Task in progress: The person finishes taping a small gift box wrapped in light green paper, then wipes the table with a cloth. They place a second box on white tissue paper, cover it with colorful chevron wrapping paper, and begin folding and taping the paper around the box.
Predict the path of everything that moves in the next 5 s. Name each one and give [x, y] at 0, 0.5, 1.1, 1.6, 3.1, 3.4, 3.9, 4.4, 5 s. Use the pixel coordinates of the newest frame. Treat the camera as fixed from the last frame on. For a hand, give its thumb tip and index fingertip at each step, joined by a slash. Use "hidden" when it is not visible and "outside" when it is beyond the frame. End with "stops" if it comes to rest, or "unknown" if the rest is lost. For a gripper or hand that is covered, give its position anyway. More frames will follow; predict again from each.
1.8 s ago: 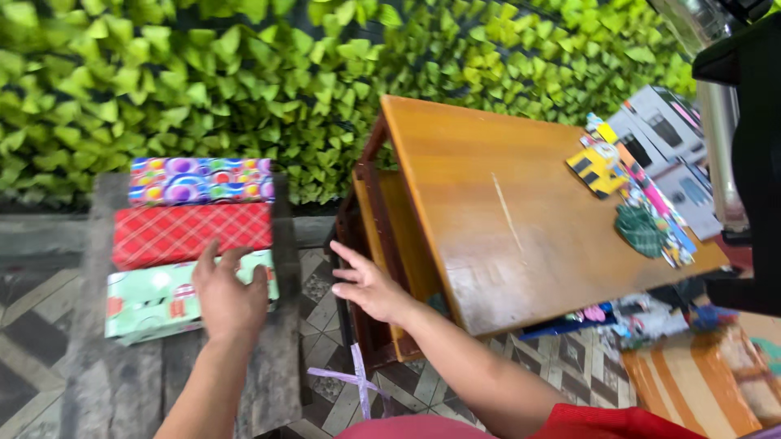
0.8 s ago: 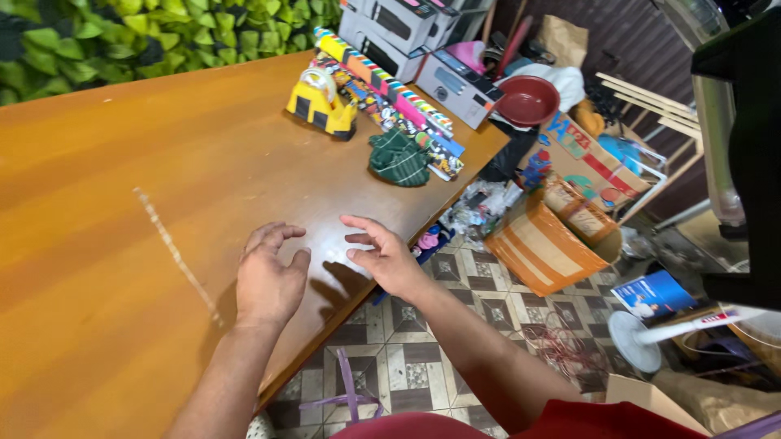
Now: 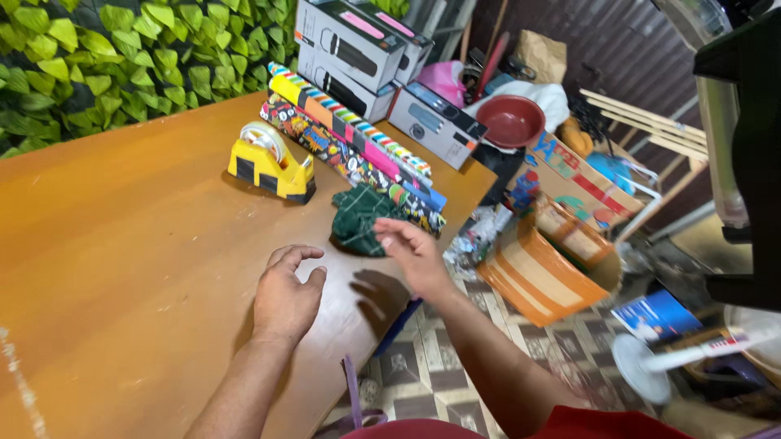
colorful chevron wrapping paper: [360, 127] [360, 127] [344, 133] [268, 105] [134, 327] [93, 244] [124, 335] [80, 353] [55, 354]
left hand: [320, 269]/[317, 256] [367, 212]/[361, 203] [358, 206]/[352, 201] [284, 180]/[278, 177] [102, 363]/[83, 361] [58, 348]/outside [50, 414]/outside [173, 383]/[120, 340] [115, 423]/[55, 374]
right hand: [385, 240]/[377, 223] [407, 170]/[406, 154] [401, 167]/[402, 158] [370, 181]/[348, 168] [212, 288]/[189, 311] [218, 279]/[223, 227] [222, 275]/[213, 294] [226, 266]/[208, 287] [257, 259]/[245, 264]

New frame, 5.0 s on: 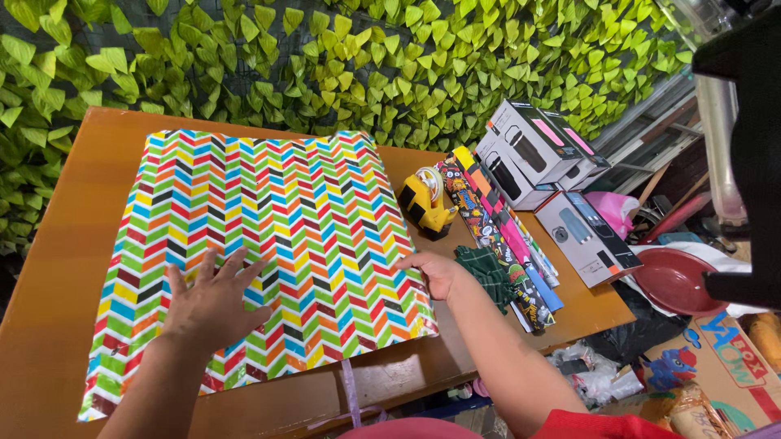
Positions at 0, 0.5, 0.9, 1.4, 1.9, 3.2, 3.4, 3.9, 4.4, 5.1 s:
colorful chevron wrapping paper: [262, 250] [246, 253] [240, 246] [231, 251] [223, 246] [235, 252] [218, 260] [202, 256] [207, 256] [273, 229]
yellow tape dispenser: [426, 202] [426, 202] [426, 202] [426, 202] [426, 202] [431, 203] [426, 195] [343, 198] [360, 181] [425, 183]
left hand: [272, 313]/[261, 261] [324, 265]/[317, 221] [367, 293]/[362, 258] [350, 271]/[328, 250] [360, 267]/[352, 236] [394, 281]/[375, 239] [390, 284]/[367, 251] [386, 289]/[365, 250] [401, 309]/[378, 258] [453, 299]/[432, 253]
right hand: [397, 261]/[384, 261] [408, 248]/[398, 250] [420, 234]/[406, 241] [402, 246]/[403, 240] [363, 264]/[366, 235] [450, 227]/[462, 209] [431, 226]/[446, 208] [361, 227]/[371, 210] [361, 214]/[381, 201] [420, 210]/[442, 200]

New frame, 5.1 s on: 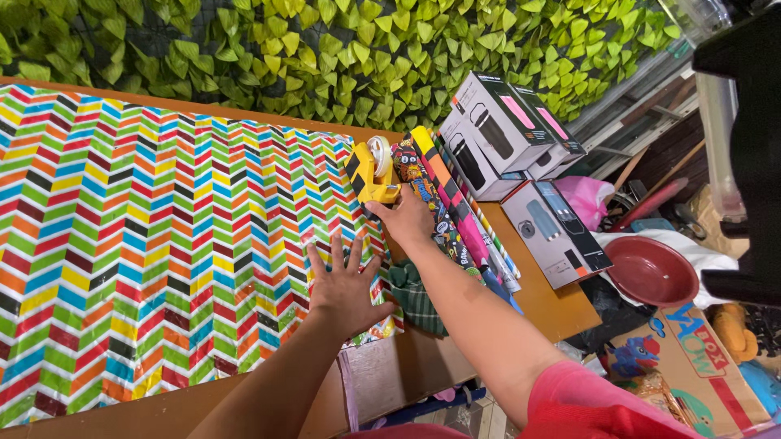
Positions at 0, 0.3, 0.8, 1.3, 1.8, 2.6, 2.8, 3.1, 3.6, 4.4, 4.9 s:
colorful chevron wrapping paper: [177, 232] [175, 226] [154, 240] [159, 225] [163, 232] [168, 242] [159, 239] [166, 229] [175, 233] [168, 251] [166, 244]
dark green plaid cloth: [417, 296] [408, 285] [198, 227] [326, 242] [269, 192] [288, 256] [253, 234] [304, 234] [281, 232] [233, 262] outside
left hand: [393, 308]/[375, 255] [383, 316]/[370, 267] [297, 285]/[297, 252] [298, 277]/[292, 239] [295, 284]/[291, 243] [293, 293]/[279, 253] [291, 284]/[278, 244] [293, 284]/[284, 242] [286, 282]/[281, 245] [220, 284]/[214, 244] [33, 325]/[27, 276]
right hand: [367, 205]/[394, 193] [411, 295]/[407, 257] [331, 254]/[320, 219] [378, 280]/[385, 253] [373, 227]/[383, 202] [326, 268]/[337, 246] [320, 265]/[327, 242] [372, 257]/[388, 238] [345, 256]/[352, 232] [310, 249]/[327, 230] [157, 296]/[134, 267]

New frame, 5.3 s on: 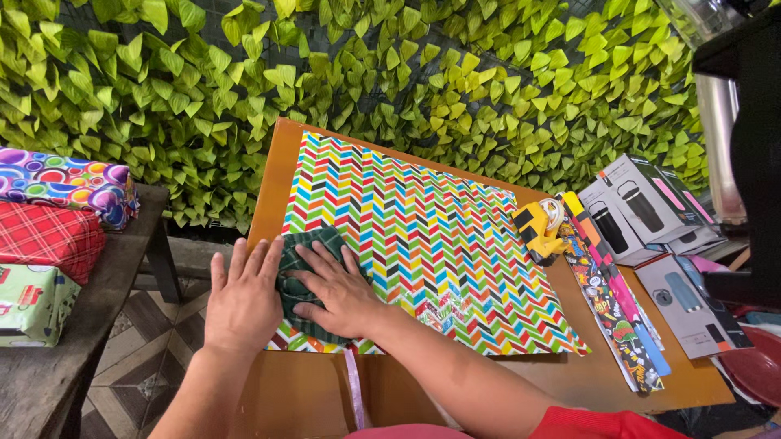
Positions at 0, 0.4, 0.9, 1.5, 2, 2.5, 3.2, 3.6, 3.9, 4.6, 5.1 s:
colorful chevron wrapping paper: [409, 250] [400, 240] [402, 241] [415, 237] [401, 245] [397, 264] [404, 258] [401, 255] [422, 259] [407, 250] [405, 244]
dark green plaid cloth: [312, 278] [297, 276] [340, 246] [488, 287] [426, 258] [475, 231] [489, 217] [443, 201] [405, 185] [319, 152] [317, 171]
left hand: [272, 286]/[275, 241] [255, 251]/[248, 217] [309, 273]/[311, 235] [397, 292]/[394, 251] [394, 282]/[379, 248] [423, 277]/[420, 245] [424, 284]/[414, 249] [383, 276]/[380, 244] [369, 281]/[368, 249] [366, 279]/[361, 244] [349, 285]/[347, 277]
right hand: [307, 302]/[305, 266] [286, 310]/[279, 276] [323, 286]/[326, 248] [469, 298]/[485, 281] [424, 278]/[421, 262] [469, 239]/[475, 225] [474, 220]/[482, 207] [429, 211]/[429, 194] [393, 193]/[394, 176] [306, 170]/[302, 149] [306, 197]/[298, 174]

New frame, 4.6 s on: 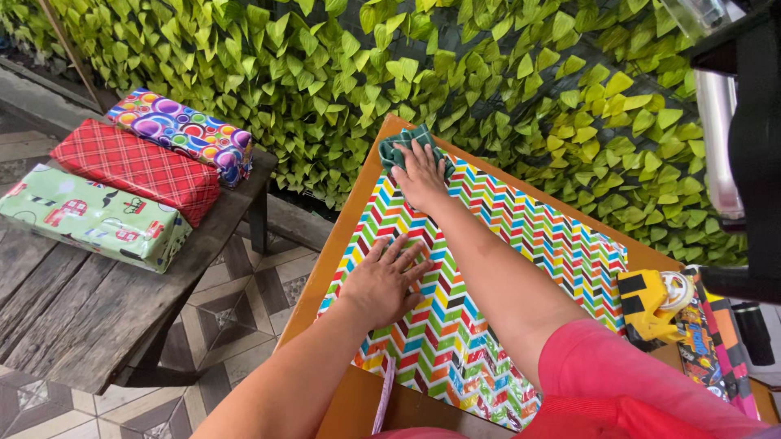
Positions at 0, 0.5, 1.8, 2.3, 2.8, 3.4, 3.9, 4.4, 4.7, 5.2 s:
dark green plaid cloth: [411, 152] [405, 171] [566, 342] [573, 354] [619, 397] [576, 329] [636, 389] [615, 354] [653, 369] [658, 377]
left hand: [422, 297]/[428, 259] [404, 299]/[404, 290] [435, 339]/[447, 290] [527, 356]/[520, 305] [546, 382]/[533, 325] [537, 383]/[529, 327] [539, 383]/[537, 327] [541, 387]/[541, 336] [543, 394]/[546, 342] [546, 391]/[536, 343]
right hand: [394, 168]/[396, 146] [386, 195]/[385, 171] [538, 346]/[566, 336] [543, 355]/[565, 343] [585, 390]/[609, 381] [534, 350]/[545, 327] [593, 385]/[614, 375] [560, 353]/[568, 331] [601, 347]/[613, 333] [627, 353]/[638, 332]

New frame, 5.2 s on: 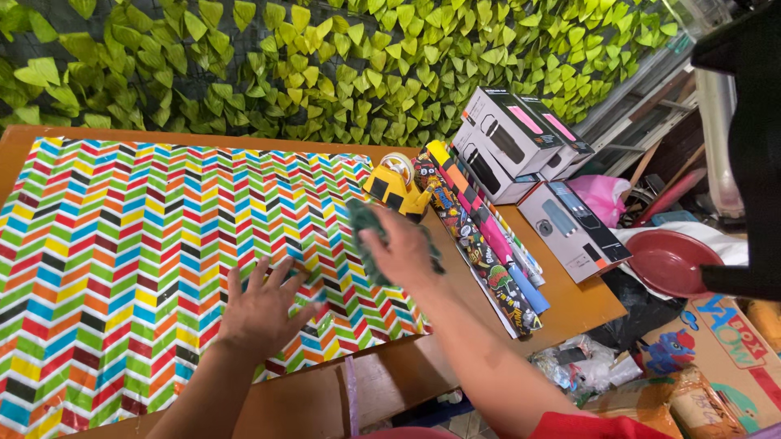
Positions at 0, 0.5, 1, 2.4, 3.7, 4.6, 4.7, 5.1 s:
colorful chevron wrapping paper: [201, 262] [193, 270] [202, 266] [180, 245] [196, 205] [214, 255] stops
yellow tape dispenser: [397, 189] [397, 189] [404, 186] [421, 179] [421, 179] [412, 180] [418, 174] [361, 186]
dark green plaid cloth: [384, 240] [347, 211] [457, 254] stops
left hand: [317, 308]/[300, 272] [314, 310]/[309, 272] [366, 320]/[353, 280] [338, 174]/[330, 180] [25, 281]/outside [397, 331]/[393, 283] [402, 335]/[397, 288] [407, 334]/[399, 286]
right hand: [368, 235]/[371, 212] [334, 213]/[346, 196] [426, 212]/[447, 202] [400, 247]/[410, 233] [340, 266]/[340, 242] [422, 202]/[440, 190] [425, 194]/[443, 186] [370, 221]/[394, 211]

